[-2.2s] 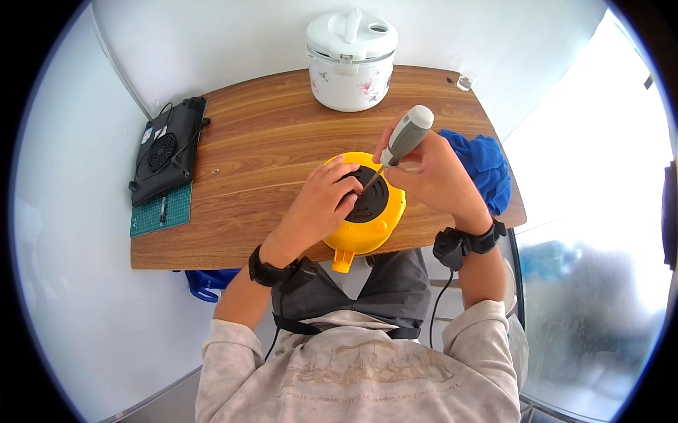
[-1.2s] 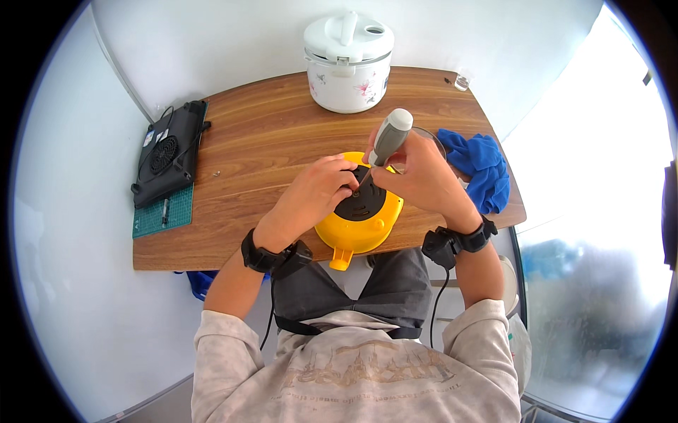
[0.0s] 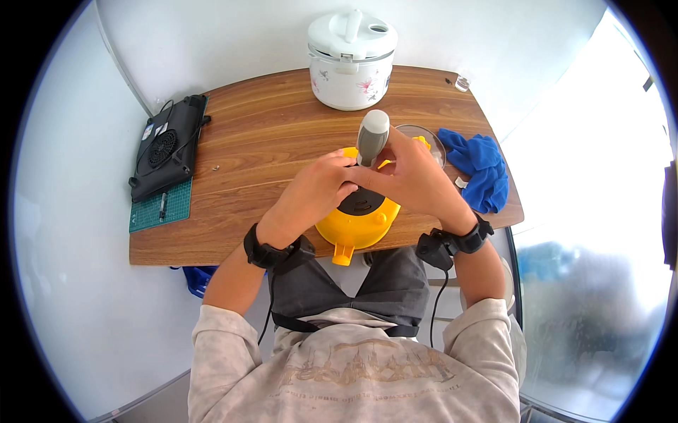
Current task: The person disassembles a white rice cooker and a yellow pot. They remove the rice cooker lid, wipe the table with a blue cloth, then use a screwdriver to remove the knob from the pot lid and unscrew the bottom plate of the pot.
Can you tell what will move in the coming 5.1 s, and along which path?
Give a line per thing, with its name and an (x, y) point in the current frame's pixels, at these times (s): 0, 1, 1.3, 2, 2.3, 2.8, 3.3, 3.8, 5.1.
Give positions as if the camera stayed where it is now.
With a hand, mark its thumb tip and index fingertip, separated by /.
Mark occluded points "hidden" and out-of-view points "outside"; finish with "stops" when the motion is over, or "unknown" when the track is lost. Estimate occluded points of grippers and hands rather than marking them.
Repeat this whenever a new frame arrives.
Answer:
grey and white screwdriver: (371, 143) (403, 144) (421, 152) (447, 187) (439, 165) (409, 104) (420, 77) (417, 99) (366, 122)
left hand: (357, 187)/(356, 182) (349, 187)/(354, 181) (351, 189)/(354, 185) (330, 173)/(330, 171) (322, 168)/(321, 165) (316, 180)/(325, 175) (319, 176)/(326, 169) (320, 176)/(322, 154) (326, 172)/(332, 164)
right hand: (352, 176)/(371, 152) (392, 173)/(381, 152) (403, 172)/(397, 154) (430, 207)/(425, 187) (421, 190)/(418, 165) (394, 129)/(390, 103) (382, 85)/(389, 85) (390, 103)/(402, 100) (351, 124)/(364, 118)

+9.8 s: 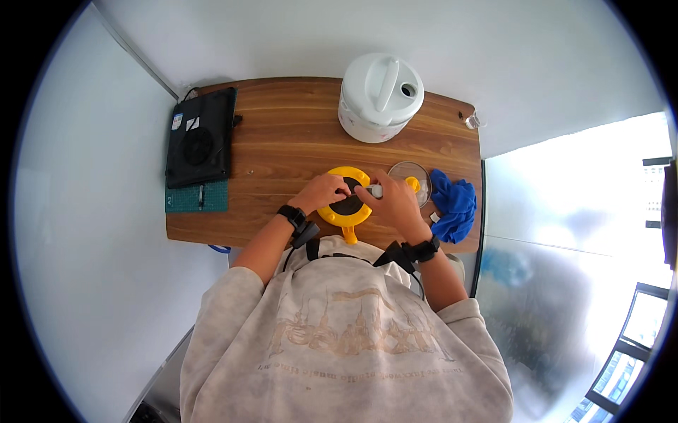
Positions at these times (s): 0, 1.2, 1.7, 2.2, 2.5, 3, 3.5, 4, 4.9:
right hand: (359, 193)/(371, 184) (357, 195)/(366, 180) (360, 195)/(366, 180) (357, 195)/(367, 181) (355, 198)/(362, 178) (359, 198)/(365, 177) (360, 193)/(367, 177) (362, 195)/(368, 178) (360, 196)/(358, 177)

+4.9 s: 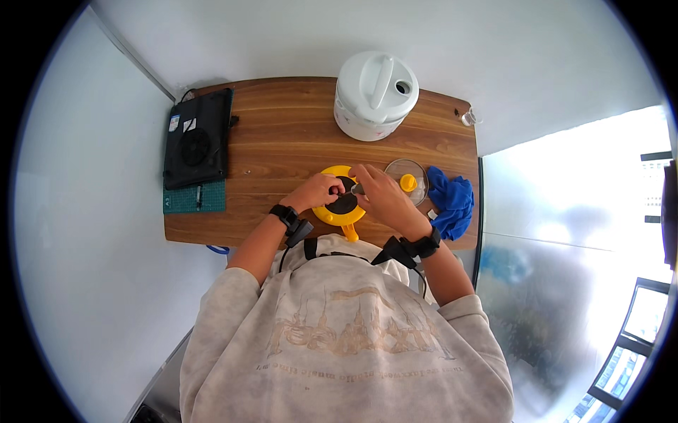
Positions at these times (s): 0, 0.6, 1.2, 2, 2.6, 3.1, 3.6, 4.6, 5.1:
grey and white screwdriver: (358, 189) (362, 187) (362, 193) (378, 195) (381, 193) (381, 194) (382, 194) (375, 190) (371, 189)
left hand: (335, 199)/(340, 193) (334, 198)/(340, 193) (334, 198)/(339, 194) (338, 195)/(335, 193) (339, 194)/(336, 191) (337, 198)/(336, 192) (339, 198)/(336, 192) (337, 195)/(334, 192) (322, 181)/(319, 167)
right hand: (356, 193)/(354, 174) (358, 189)/(364, 173) (368, 201)/(360, 187) (381, 205)/(378, 189) (382, 203)/(379, 187) unknown

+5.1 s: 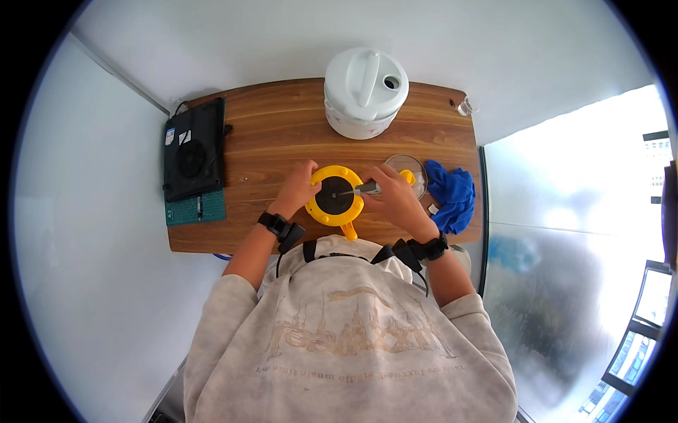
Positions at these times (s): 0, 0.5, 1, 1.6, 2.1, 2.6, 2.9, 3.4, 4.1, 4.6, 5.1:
grey and white screwdriver: (366, 188) (361, 188) (353, 191) (353, 189) (353, 185) (358, 182) (357, 180) (355, 180) (352, 182) (351, 184) (347, 188)
right hand: (366, 197)/(367, 181) (363, 197)/(361, 181) (349, 197)/(352, 187) (351, 195)/(352, 182) (344, 193)/(354, 176) (353, 190)/(360, 172) (353, 192)/(357, 171) (349, 191)/(354, 171) (345, 192)/(353, 176) (351, 192)/(351, 175) (343, 196)/(343, 180)

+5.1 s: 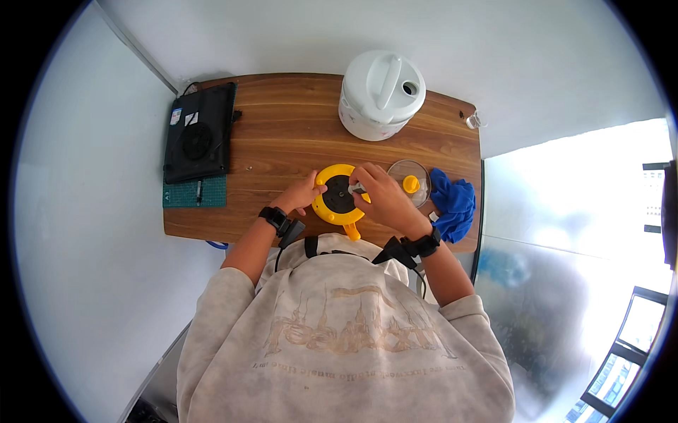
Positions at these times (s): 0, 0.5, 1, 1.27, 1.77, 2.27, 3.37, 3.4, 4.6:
right hand: (352, 195)/(354, 179) (354, 185)/(363, 174) (352, 187)/(360, 174) (353, 187)/(363, 175) (352, 186)/(362, 175) (352, 187)/(362, 176) (357, 173)/(369, 167) stops

